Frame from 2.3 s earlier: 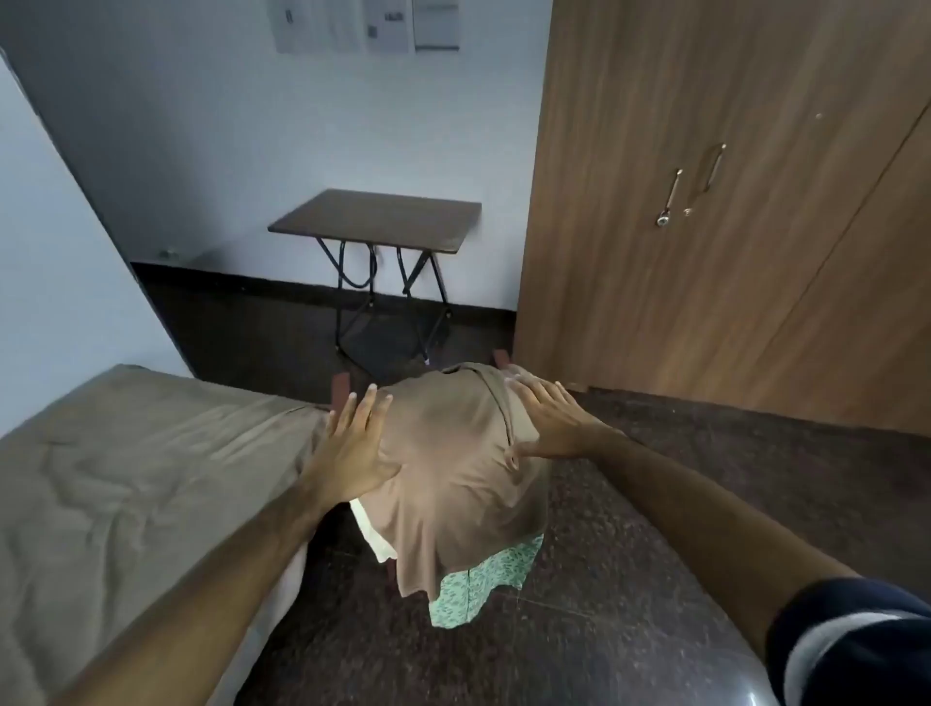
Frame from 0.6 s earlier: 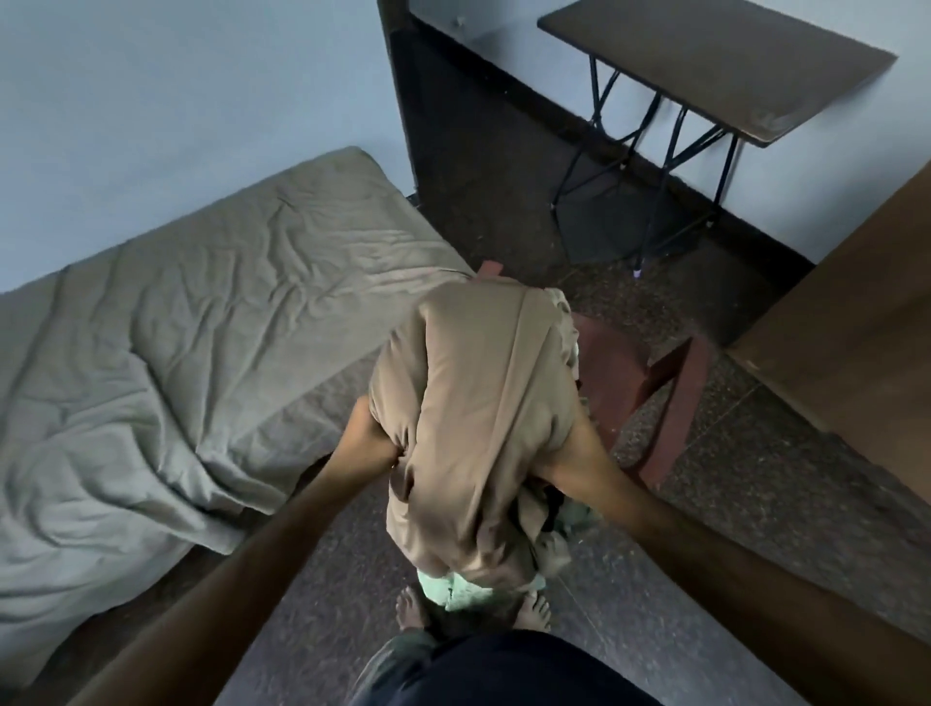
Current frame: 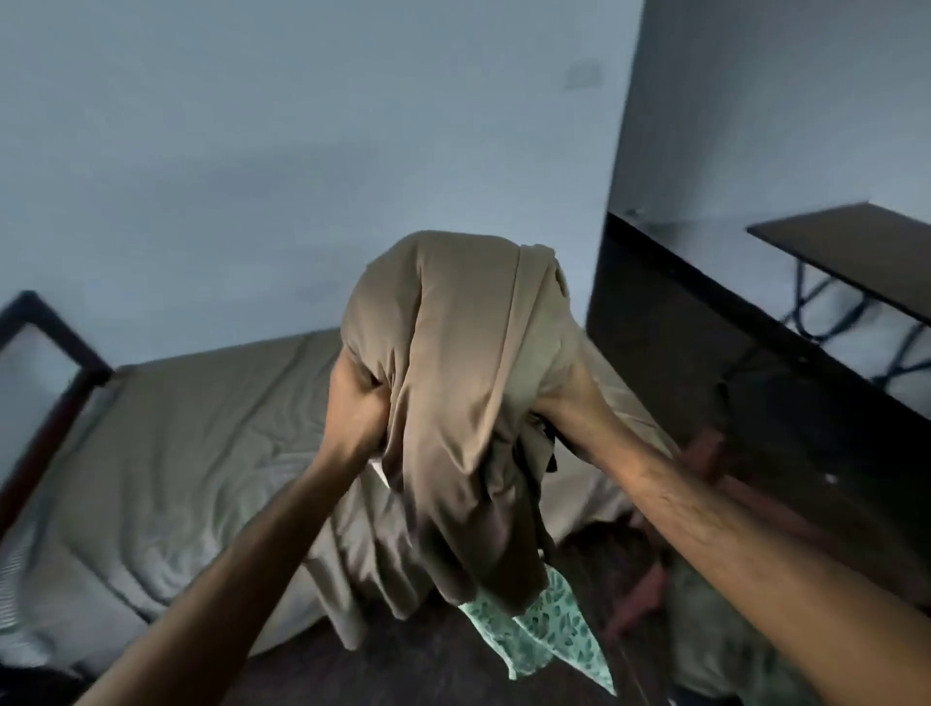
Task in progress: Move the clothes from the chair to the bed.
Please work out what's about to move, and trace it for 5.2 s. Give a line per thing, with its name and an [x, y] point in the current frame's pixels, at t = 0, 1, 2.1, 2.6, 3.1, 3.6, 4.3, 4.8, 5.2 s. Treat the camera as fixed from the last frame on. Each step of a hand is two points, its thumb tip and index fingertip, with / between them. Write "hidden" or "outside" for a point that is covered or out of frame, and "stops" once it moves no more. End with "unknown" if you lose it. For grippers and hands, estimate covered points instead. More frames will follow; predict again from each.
bundle of mixed clothes: [458, 415] [291, 412] [291, 412] [291, 412] [291, 412] [291, 412] [289, 461] [291, 433] [286, 381]
olive T-shirt with white lettering: [735, 640] [735, 640] [768, 677] [687, 584] [403, 441] [292, 364] [274, 345] stops
left hand: [409, 370]/[407, 343] [447, 465]/[460, 433] [754, 645]/[762, 626] [681, 531]/[661, 491] [346, 403]/[350, 375] [233, 324]/[233, 302] [261, 467]/[236, 445] [225, 374]/[231, 363] [256, 386]/[233, 373]
right hand: [504, 411]/[521, 344] [517, 464]/[508, 455] outside/[852, 616] [717, 558]/[741, 495] [378, 408]/[394, 366] [241, 317]/[265, 289] [280, 420]/[318, 405] [284, 395]/[299, 390] [270, 330]/[287, 325]

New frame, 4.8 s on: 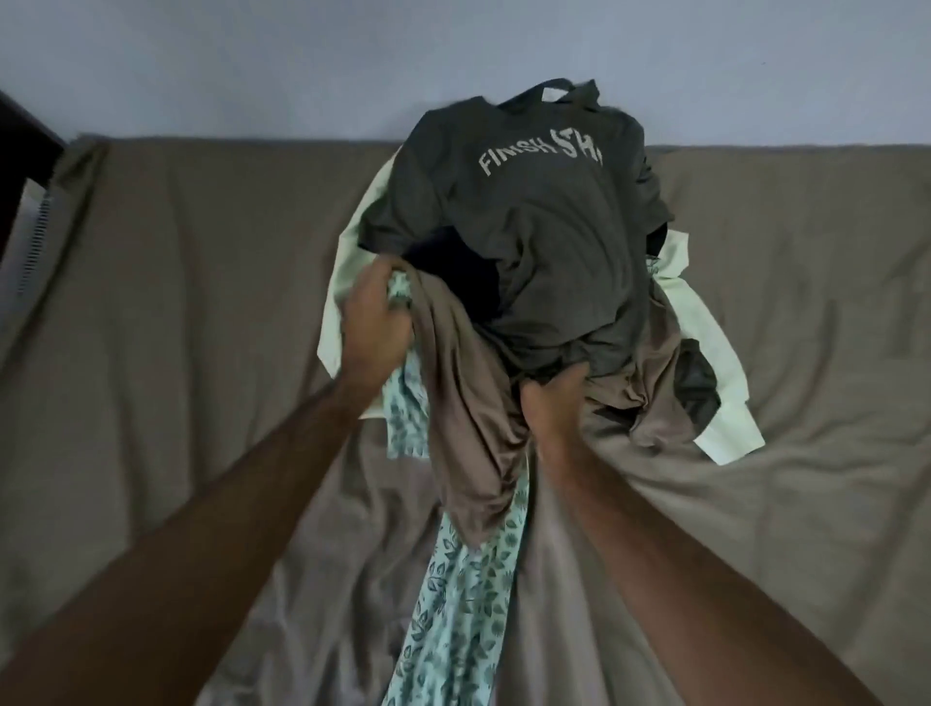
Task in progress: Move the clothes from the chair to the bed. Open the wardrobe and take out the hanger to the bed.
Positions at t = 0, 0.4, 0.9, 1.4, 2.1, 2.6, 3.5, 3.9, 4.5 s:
bundle of mixed clothes: [465, 386] [482, 287] [499, 265] [454, 334] [454, 334] hidden hidden hidden hidden
left hand: [394, 315]/[407, 276] [492, 394]/[409, 308] [302, 185]/[299, 111] [421, 441]/[453, 362] unknown
right hand: [523, 384]/[554, 370] [531, 190]/[574, 178] [602, 196]/[637, 195] [594, 445]/[624, 364] unknown

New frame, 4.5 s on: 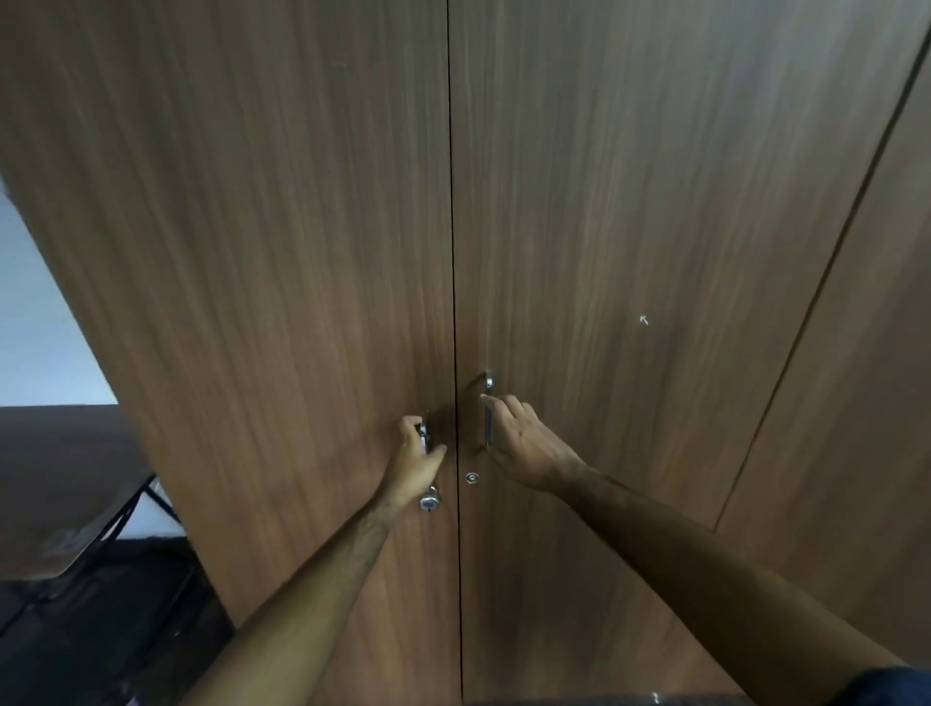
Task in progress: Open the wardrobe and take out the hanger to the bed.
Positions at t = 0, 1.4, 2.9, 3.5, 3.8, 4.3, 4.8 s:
wooden wardrobe door: [284, 335] outside [202, 462] stops
wooden wardrobe door: [633, 335] [633, 335] [633, 335] [606, 336] [617, 369] [717, 408] [871, 474]
left hand: [437, 450]/[424, 428] outside [447, 415]/[430, 369] [476, 384]/[468, 357] [530, 437]/[512, 436] outside/[879, 531] outside
right hand: [496, 441]/[490, 394] outside [512, 407]/[518, 364] [488, 427]/[495, 419] [545, 490]/[566, 493] outside/[905, 624] outside

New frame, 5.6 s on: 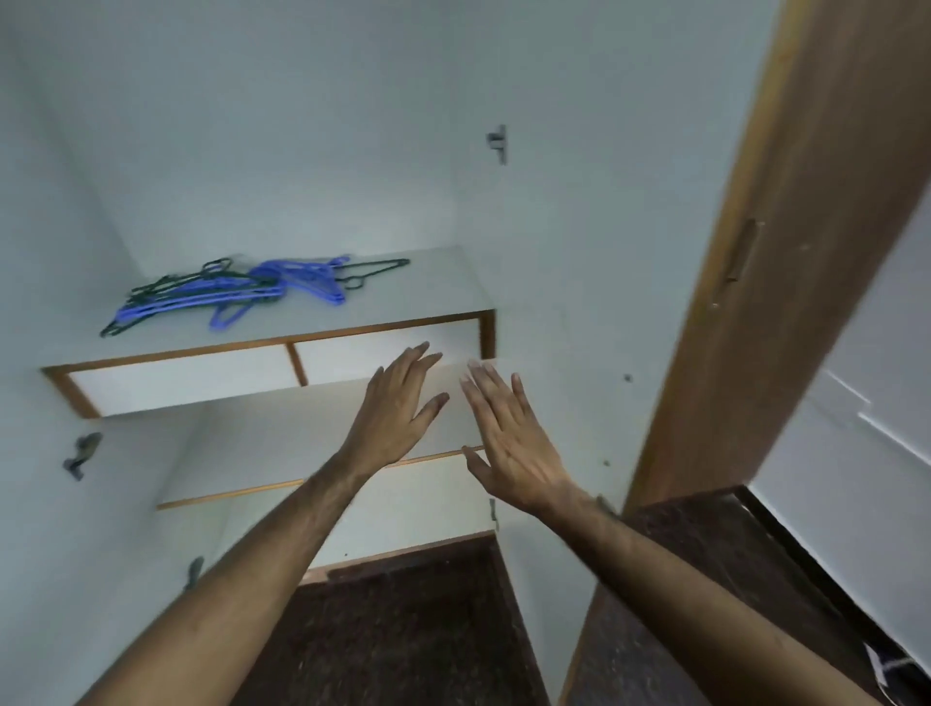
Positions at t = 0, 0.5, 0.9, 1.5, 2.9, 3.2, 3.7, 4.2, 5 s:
bunch of blue and green hangers: [233, 288] [233, 288] [233, 288] [229, 284] [202, 297] [190, 258] [241, 209] [259, 227] [236, 228]
blue plastic hanger: [230, 313] [230, 313] [230, 313] [230, 313] [230, 313] [230, 313] [223, 295] [219, 236] [231, 242]
left hand: [447, 392]/[437, 355] [214, 359]/[213, 336] [212, 345]/[215, 327] [212, 311]/[210, 289] [174, 319]/[174, 304] [167, 272]/[169, 264] [227, 312]/[229, 303] [214, 230]/[221, 223] [125, 327]/[129, 321]
right hand: [470, 447]/[471, 378] [299, 367]/[296, 324] [282, 330]/[281, 304] [293, 290]/[295, 278] [203, 307]/[203, 301] [200, 270]/[202, 266] [246, 206]/[248, 209] [248, 216]/[247, 215] [228, 220]/[228, 224]

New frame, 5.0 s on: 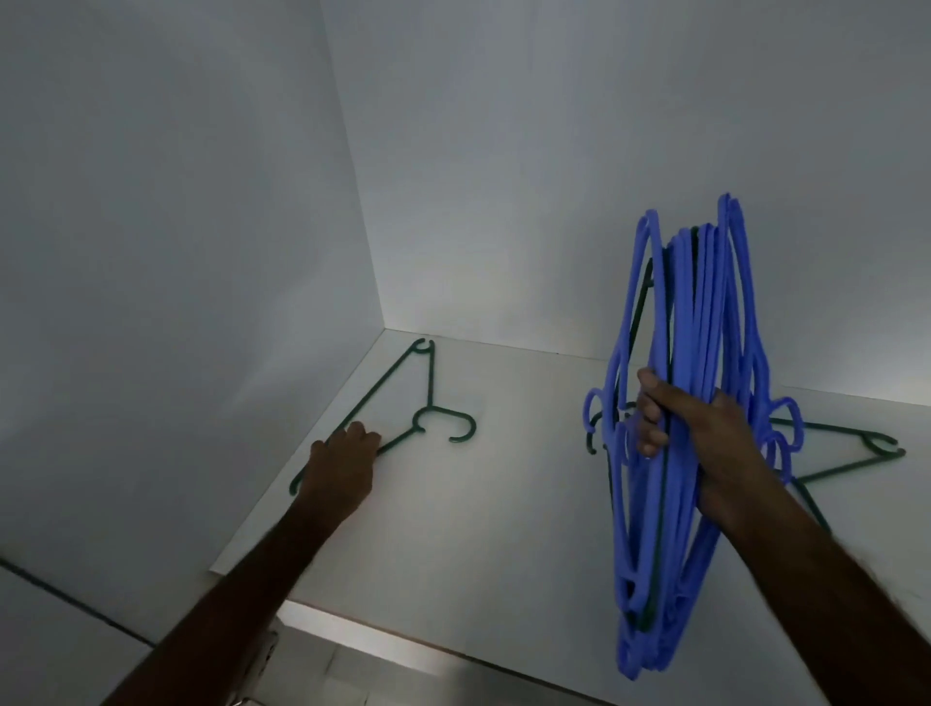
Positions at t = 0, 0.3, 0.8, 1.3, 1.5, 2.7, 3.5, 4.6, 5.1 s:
bunch of blue and green hangers: [681, 429] [615, 440] [608, 451] [694, 503] [893, 570] outside outside hidden hidden
blue plastic hanger: [623, 422] [565, 435] [567, 440] hidden hidden hidden hidden hidden hidden
green plastic hanger: [381, 408] [404, 455] [454, 444] [667, 465] [813, 521] outside hidden hidden hidden
green plastic hanger: [822, 448] [822, 448] [822, 448] [822, 448] [822, 448] [723, 559] hidden hidden hidden
left hand: [360, 472]/[366, 453] [407, 454]/[400, 439] [439, 414]/[453, 395] [700, 440]/[724, 401] [696, 401]/[716, 392] [719, 494]/[702, 494] outside unknown
right hand: [641, 375]/[632, 380] [585, 380]/[574, 374] [574, 405]/[569, 398] [723, 430]/[717, 415] [917, 468]/[911, 447] outside outside unknown

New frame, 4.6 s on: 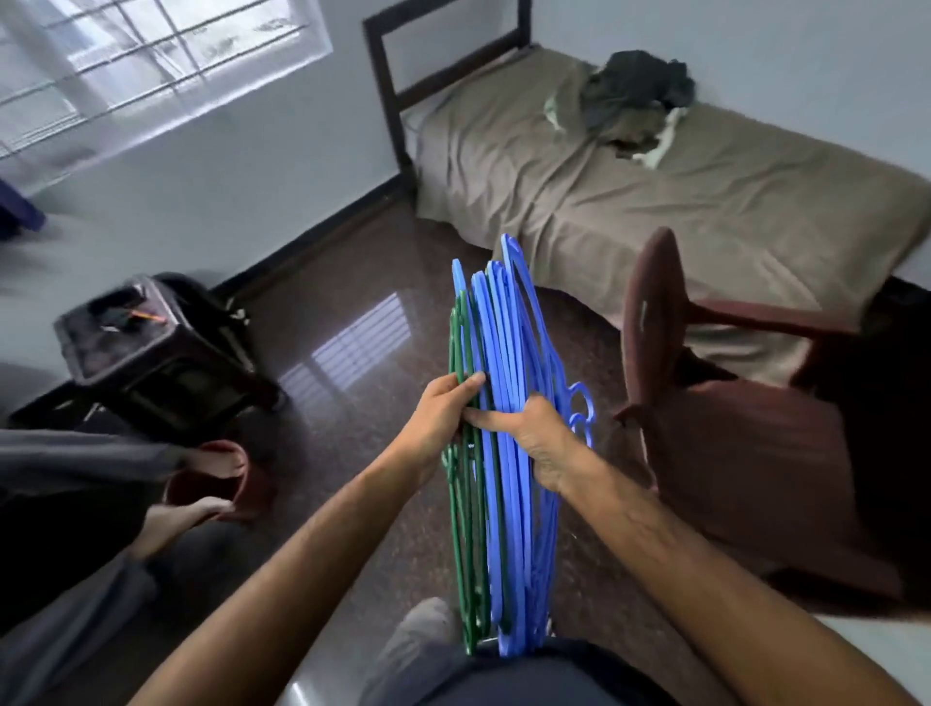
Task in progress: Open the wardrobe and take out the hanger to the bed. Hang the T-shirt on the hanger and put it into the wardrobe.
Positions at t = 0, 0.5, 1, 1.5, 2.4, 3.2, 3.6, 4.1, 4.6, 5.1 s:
olive T-shirt with white lettering: [636, 87] [636, 87] [636, 87] [636, 87] [636, 87] [636, 87] [636, 87] [619, 93] [659, 171] [647, 192]
bunch of blue and green hangers: [506, 444] [442, 294] [444, 198] [476, 125] [507, 65] [548, 87] stops
left hand: [485, 372]/[493, 389] [413, 193]/[422, 194] [438, 99]/[442, 97] [467, 28]/[469, 32] outside/[482, 3] [505, 61]/[509, 62] [524, 77]/[529, 78] [598, 81]/[606, 67] [645, 107]/[655, 113] [609, 152]/[621, 156]
right hand: [465, 415]/[469, 390] [390, 228]/[398, 212] [416, 113]/[418, 115] [444, 36]/[445, 46] [489, 18]/[492, 20] [534, 63]/[538, 61] [559, 64]/[565, 61] [614, 78]/[614, 80] [657, 187]/[668, 184] [612, 181]/[629, 183]

